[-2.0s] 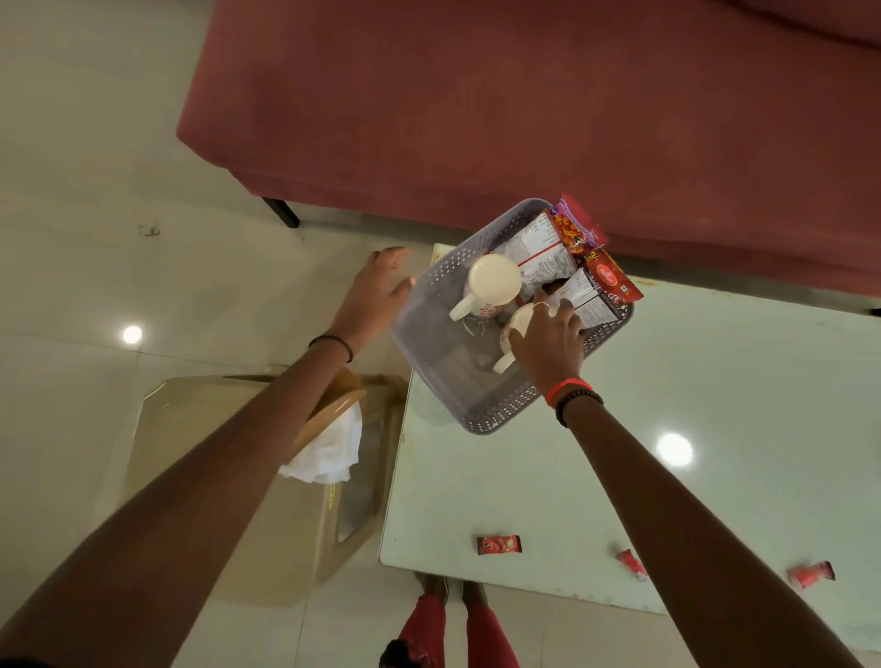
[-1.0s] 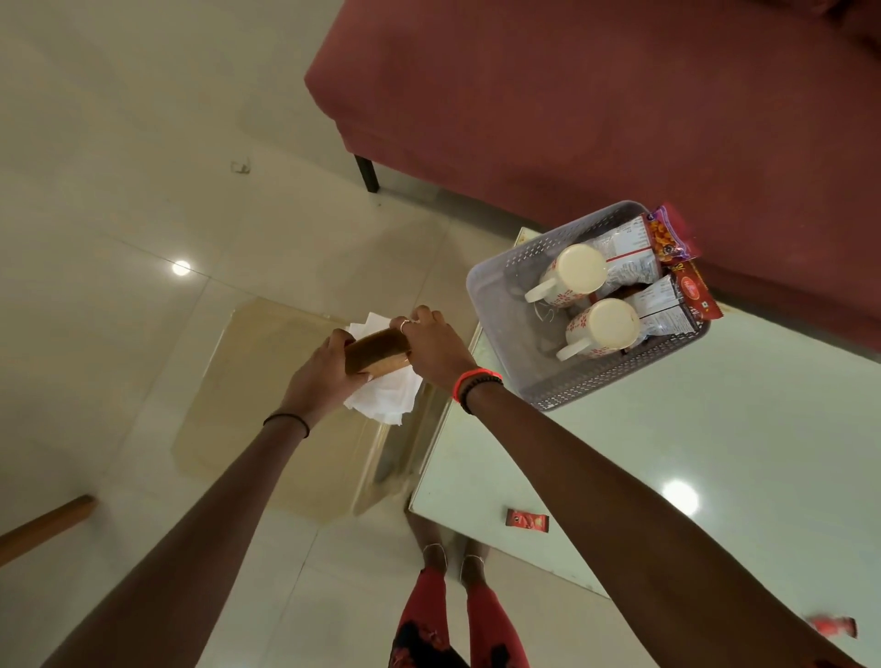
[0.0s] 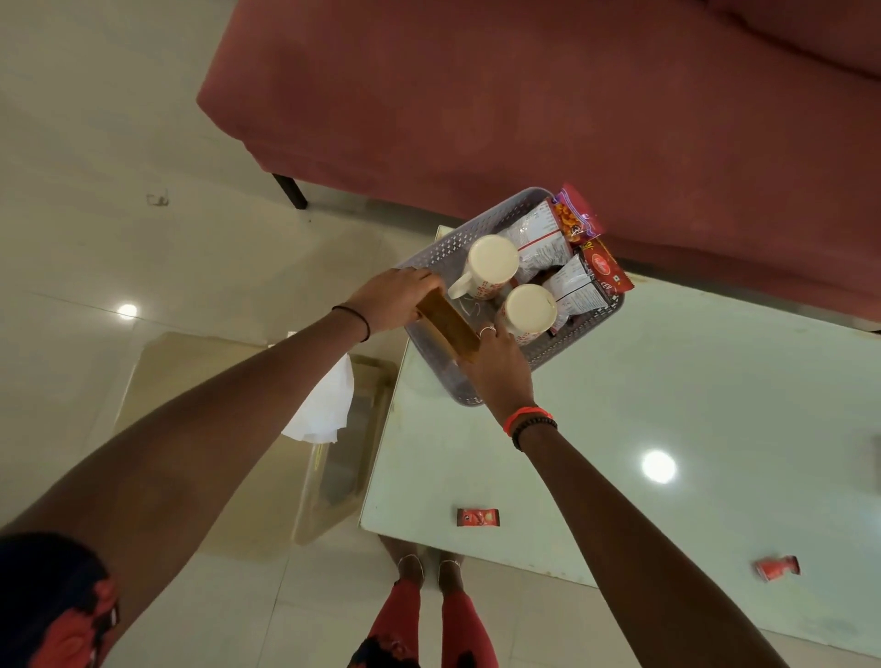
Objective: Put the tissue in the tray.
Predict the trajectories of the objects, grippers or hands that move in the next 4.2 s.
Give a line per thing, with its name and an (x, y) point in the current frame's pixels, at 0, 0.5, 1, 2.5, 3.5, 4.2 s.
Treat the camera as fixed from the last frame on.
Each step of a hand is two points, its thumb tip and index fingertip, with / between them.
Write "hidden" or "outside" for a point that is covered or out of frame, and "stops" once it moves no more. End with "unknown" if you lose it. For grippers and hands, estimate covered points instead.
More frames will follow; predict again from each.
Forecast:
white tissues: (321, 399) (321, 399) (321, 399) (315, 383) (408, 415) (446, 361)
left hand: (423, 311)/(442, 288) (429, 308)/(452, 292) (423, 304)/(439, 267) (286, 379)/(280, 395) (391, 410)/(388, 386) (433, 333)/(419, 338)
right hand: (456, 358)/(480, 343) (453, 361)/(476, 348) (453, 351)/(484, 334) (315, 378)/(332, 367) (422, 419)/(431, 392) (471, 368)/(470, 367)

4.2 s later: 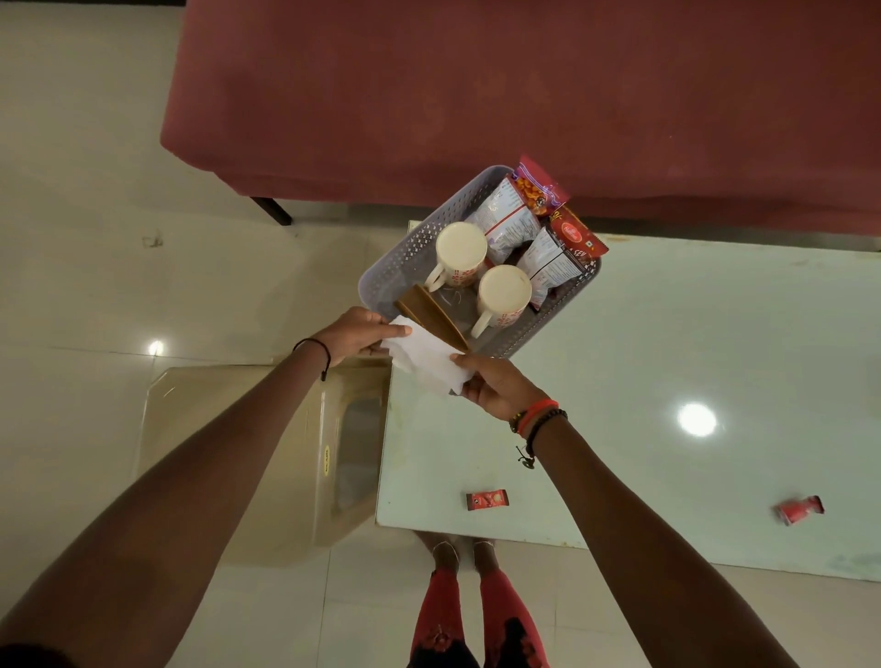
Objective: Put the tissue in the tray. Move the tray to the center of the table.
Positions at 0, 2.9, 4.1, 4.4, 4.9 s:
white tissues: (427, 355) (450, 357) stops
gray perforated plastic tray: (479, 275) (478, 294) (572, 476) (658, 486) (745, 442)
left hand: (409, 331)/(396, 338) (395, 350)/(406, 341) (450, 492)/(457, 481) (531, 474)/(544, 489) (648, 414)/(651, 422)
right hand: (450, 359)/(452, 358) (575, 183)/(562, 226) (774, 468)/(784, 490) outside outside

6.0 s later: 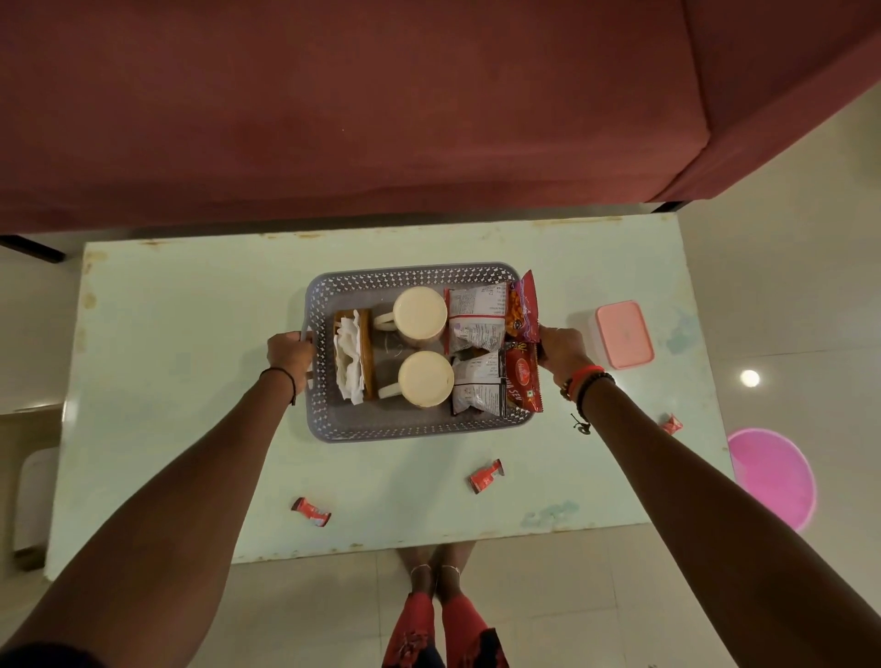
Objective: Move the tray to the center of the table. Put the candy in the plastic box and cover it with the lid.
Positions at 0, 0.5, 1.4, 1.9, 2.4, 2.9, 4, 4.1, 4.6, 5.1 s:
pink plastic lid: (624, 335) (624, 335) (624, 333) (615, 334) (617, 335) (624, 335) (605, 430) stops
red wrapped candy: (486, 477) (486, 477) hidden hidden hidden hidden hidden hidden (493, 466) (506, 470)
left hand: (312, 344)/(320, 343) (328, 351)/(310, 341) (597, 345)/(582, 354) (605, 327)/(605, 341) (603, 327)/(605, 341) (600, 329)/(604, 345) (539, 477)/(530, 442) (529, 479)/(523, 441) (496, 481)/(494, 452) (521, 483)/(513, 468)
right hand: (537, 331)/(530, 337) (586, 359)/(579, 359) (651, 340)/(647, 315) (634, 324)/(630, 300) (638, 317)/(636, 293) (647, 324)/(649, 301) (600, 474)/(586, 453) (592, 465)/(581, 449) (678, 458)/(669, 423) (686, 444)/(682, 432)

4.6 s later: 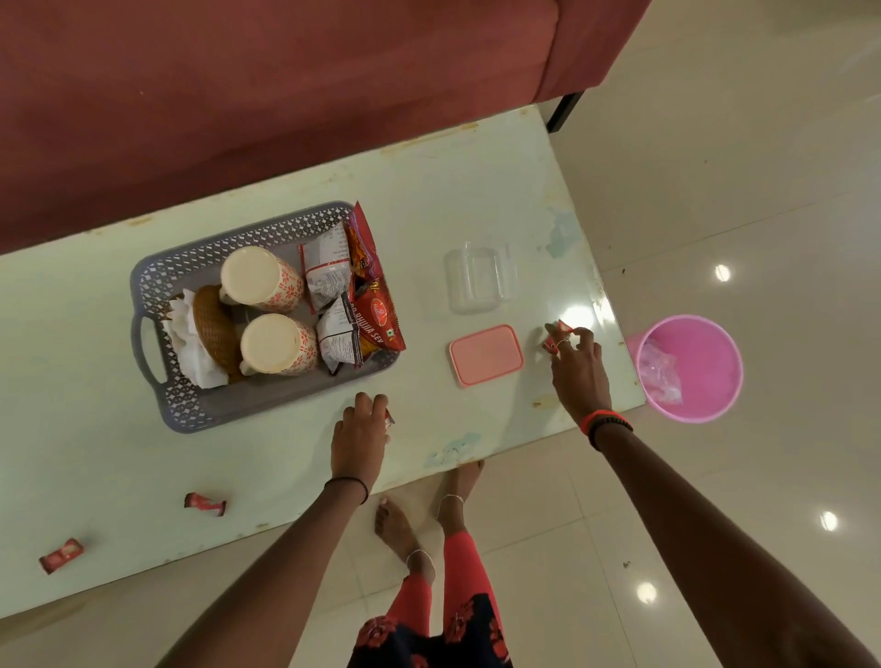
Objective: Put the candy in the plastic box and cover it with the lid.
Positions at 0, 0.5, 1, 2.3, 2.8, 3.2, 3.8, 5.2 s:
red wrapped candy: (61, 556) (61, 556) (61, 556) (61, 556) (61, 556) (63, 554) (68, 492) (484, 239)
red wrapped candy: (205, 504) (205, 504) (205, 504) (205, 504) (205, 504) (209, 500) (250, 426) (495, 252)
red wrapped candy: (388, 416) (397, 417) (481, 286) (487, 289) stops
red wrapped candy: (556, 336) (564, 342) (544, 326) (489, 264) stops
left hand: (387, 430)/(382, 402) (409, 426)/(398, 414) (490, 292)/(478, 283) (289, 463)/(293, 455) (74, 566)/(64, 552) (81, 559)/(77, 541) (78, 496)/(57, 495) (489, 239)/(480, 237)
right hand: (566, 363)/(555, 330) (571, 348)/(569, 336) (556, 329)/(560, 331) (406, 401)/(412, 412) (210, 519)/(187, 499) (230, 500)/(205, 497) (247, 429)/(253, 423) (520, 279)/(515, 274)

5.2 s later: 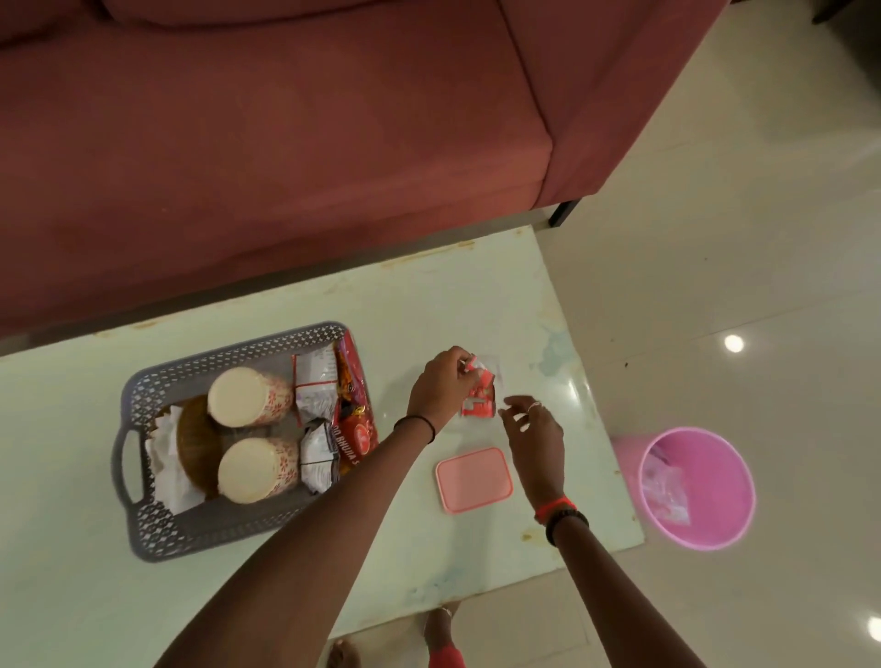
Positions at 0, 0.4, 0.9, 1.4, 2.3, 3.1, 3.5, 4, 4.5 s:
pink plastic lid: (474, 479) (474, 479) (486, 464) (552, 394) (476, 386) stops
left hand: (478, 367)/(470, 361) (465, 377)/(452, 351) (451, 390)/(443, 370) (450, 399)/(441, 367) (450, 383)/(444, 361) (467, 413)/(461, 374) (470, 407)/(458, 367) (466, 404)/(459, 366) (472, 422)/(450, 429)
right hand: (508, 410)/(504, 403) (476, 494)/(489, 435) (498, 473)/(517, 441) (572, 412)/(567, 409) (474, 455)/(471, 420) (505, 418)/(505, 412) (496, 359)/(487, 360) (502, 360)/(491, 362) (513, 387)/(502, 377)

